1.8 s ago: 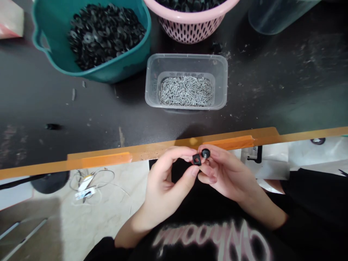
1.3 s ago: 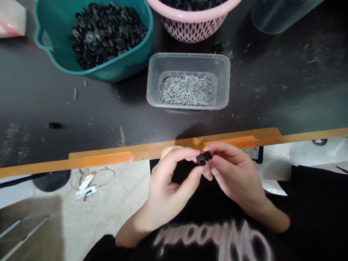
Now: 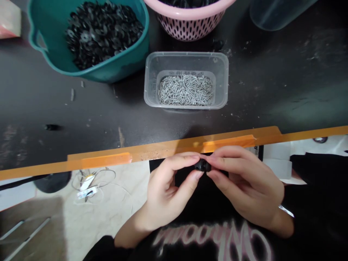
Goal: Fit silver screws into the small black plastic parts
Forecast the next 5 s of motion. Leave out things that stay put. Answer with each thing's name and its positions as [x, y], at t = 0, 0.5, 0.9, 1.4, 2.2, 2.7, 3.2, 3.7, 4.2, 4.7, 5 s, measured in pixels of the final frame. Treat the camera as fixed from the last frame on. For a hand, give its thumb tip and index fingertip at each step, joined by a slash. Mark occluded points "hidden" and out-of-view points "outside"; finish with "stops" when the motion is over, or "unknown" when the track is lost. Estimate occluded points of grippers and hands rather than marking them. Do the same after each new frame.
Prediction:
small black plastic housing: [200, 166] [198, 168] [199, 166] [200, 165] [200, 170] [203, 182] [204, 197] [207, 203] [202, 189] stops
small black plastic wheel with silver pin: [207, 166] [205, 169] [204, 164] [207, 165] [205, 171] [208, 184] hidden hidden hidden hidden hidden
left hand: [196, 176]/[203, 161] [195, 177]/[202, 163] [198, 176]/[200, 163] [199, 175]/[204, 162] [197, 176]/[205, 165] [203, 189]/[206, 177] [203, 204]/[212, 204] [205, 212]/[214, 208] [196, 199]/[210, 185] [196, 198]/[210, 189] [204, 200]/[211, 186]
right hand: [209, 174]/[204, 164] [208, 177]/[205, 173] [206, 172]/[203, 165] [208, 174]/[206, 166] [205, 176]/[206, 173] [209, 190]/[212, 181] [211, 219]/[191, 171] [210, 222]/[188, 186] [200, 199]/[187, 174] [200, 199]/[188, 174] [200, 196]/[189, 172]

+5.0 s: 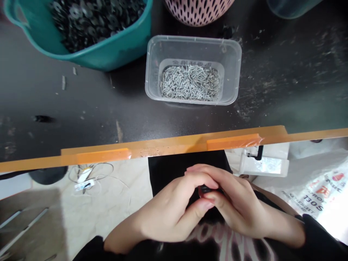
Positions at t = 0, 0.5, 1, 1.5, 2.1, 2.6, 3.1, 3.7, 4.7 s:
small black plastic housing: [206, 190] [209, 191] [206, 172] [206, 183] [196, 172] [191, 171] [196, 176] [195, 168] [201, 184]
left hand: [209, 201]/[218, 188] [215, 202]/[218, 186] [196, 179]/[199, 168] [203, 185]/[209, 179] [193, 179]/[200, 169] [188, 176]/[194, 164] [194, 182]/[197, 178] [196, 173]/[197, 169] [194, 193]/[198, 188]
right hand: [205, 197]/[194, 172] [209, 201]/[191, 173] [210, 173]/[201, 169] [210, 185]/[195, 189] [199, 171]/[189, 183] [193, 172]/[183, 167] [197, 181]/[191, 177] [201, 173]/[201, 172] [199, 193]/[205, 188]

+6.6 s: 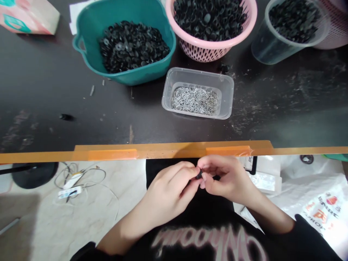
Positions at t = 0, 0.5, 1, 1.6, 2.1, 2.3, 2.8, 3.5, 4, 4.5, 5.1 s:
small black plastic housing: [198, 175] [196, 168] [192, 170] [193, 169] hidden hidden hidden [200, 167] [198, 164] [203, 172] [209, 161]
left hand: [197, 181]/[199, 176] [192, 174]/[196, 164] [194, 176]/[193, 177] [193, 173]/[195, 177] [190, 179]/[190, 173] [189, 181]/[189, 174] [192, 183]/[191, 175] [196, 174]/[202, 166] [193, 171]/[194, 162] [189, 172]/[187, 169] [189, 168]/[193, 161]
right hand: [202, 177]/[199, 175] [203, 170]/[198, 168] [196, 172]/[191, 168] [197, 173]/[195, 173] [191, 177]/[187, 168] [192, 178]/[185, 176] [193, 179]/[185, 177] [206, 177]/[200, 162] [205, 170]/[199, 162] [207, 180]/[199, 178] [213, 167]/[204, 158]

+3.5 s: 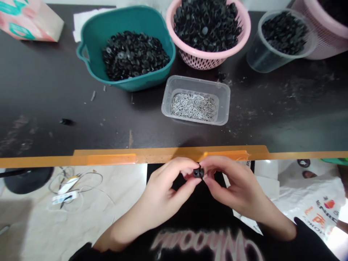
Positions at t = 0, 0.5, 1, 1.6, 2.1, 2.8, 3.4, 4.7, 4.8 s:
small black plastic housing: [198, 173] [197, 170] [202, 177] [208, 166] [249, 87] [227, 69] [239, 84] [212, 153] [208, 160]
left hand: [195, 179]/[200, 171] [192, 176]/[193, 168] [188, 177]/[186, 175] [188, 173]/[192, 166] [174, 146]/[179, 143] [174, 142]/[178, 141] [176, 142]/[181, 141] [210, 166]/[215, 147] [211, 175]/[218, 152]
right hand: [204, 182]/[199, 168] [203, 176]/[198, 168] [206, 185]/[197, 184] [211, 172]/[203, 164] [251, 90]/[241, 86] [225, 73]/[222, 69] [237, 92]/[237, 76] [220, 150]/[201, 153] [215, 152]/[203, 163]

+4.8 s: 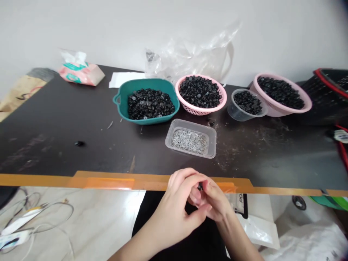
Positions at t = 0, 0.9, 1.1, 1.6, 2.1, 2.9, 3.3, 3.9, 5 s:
small black plastic housing: [200, 187] [191, 188] [191, 200] [192, 193] [195, 189] [190, 204] [193, 203] [196, 201] [190, 212]
left hand: [203, 202]/[208, 181] [191, 198]/[190, 175] [201, 204]/[200, 183] [200, 206]/[193, 174] [188, 193]/[192, 190] [186, 206]/[191, 205] [191, 208]/[192, 212] [193, 207]/[192, 208] [191, 213]/[203, 206]
right hand: [205, 180]/[196, 190] [196, 190]/[184, 184] [196, 200]/[185, 202] [195, 200]/[190, 186] [193, 198]/[196, 185] [189, 201]/[185, 212] [196, 200]/[191, 205] [198, 207]/[192, 198] [193, 214]/[186, 212]

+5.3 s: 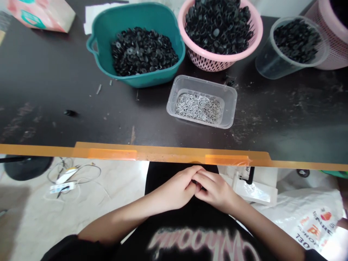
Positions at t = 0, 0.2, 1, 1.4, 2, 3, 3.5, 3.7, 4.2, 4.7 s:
small black plastic housing: [196, 180] [197, 179] [198, 174] [202, 172] [206, 165] [202, 165] [203, 171] [201, 173] [200, 176] [204, 176]
left hand: [196, 182]/[208, 171] [195, 181]/[206, 168] [192, 177]/[202, 165] [197, 176]/[205, 166] [205, 168]/[210, 159] [201, 167]/[208, 161] [201, 172]/[208, 166] [202, 175]/[209, 170] [203, 181]/[208, 171] [198, 180]/[209, 175]
right hand: [196, 184]/[189, 181] [194, 183]/[191, 182] [198, 178]/[199, 171] [201, 174]/[203, 171] [209, 164]/[203, 162] [206, 163]/[201, 161] [205, 167]/[199, 163] [205, 172]/[202, 165] [204, 173]/[199, 168] [208, 172]/[204, 169]

